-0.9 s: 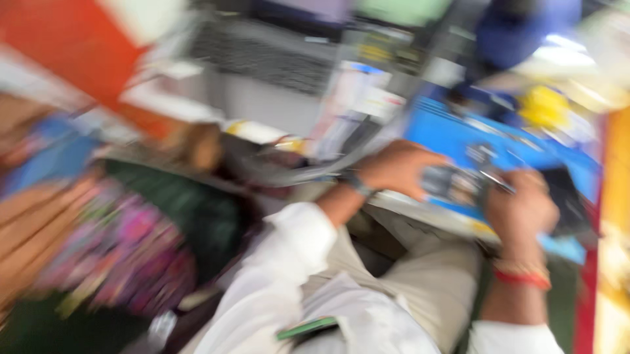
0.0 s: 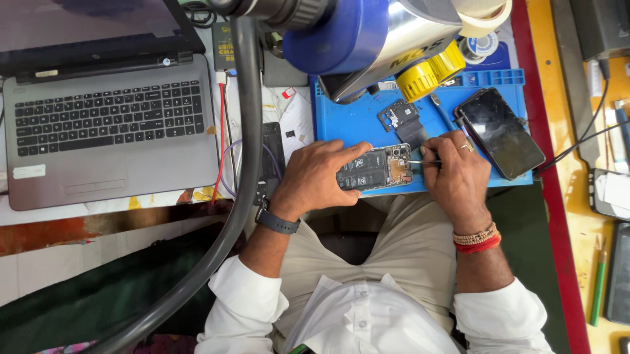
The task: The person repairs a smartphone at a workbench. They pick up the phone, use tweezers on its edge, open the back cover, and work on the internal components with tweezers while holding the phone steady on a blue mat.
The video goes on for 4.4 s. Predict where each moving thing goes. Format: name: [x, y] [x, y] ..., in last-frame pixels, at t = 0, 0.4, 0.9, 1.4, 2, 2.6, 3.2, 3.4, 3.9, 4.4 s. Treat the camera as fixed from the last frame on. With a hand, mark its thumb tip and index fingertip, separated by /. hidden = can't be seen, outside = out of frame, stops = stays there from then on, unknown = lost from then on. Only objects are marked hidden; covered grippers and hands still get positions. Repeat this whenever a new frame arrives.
metal tweezers: [426, 162] [429, 159] [432, 156] [424, 144] [452, 141] [469, 136] [443, 144] [439, 146] [445, 151] [427, 153]
right hand: [424, 146]/[429, 147] [428, 143]/[431, 142] [432, 145]/[430, 139] [425, 130]/[426, 128] [436, 143]/[441, 143] [446, 141]/[442, 145] [434, 150]/[443, 152] [437, 148]/[441, 147] [446, 152]/[442, 143] [438, 150]/[434, 145]

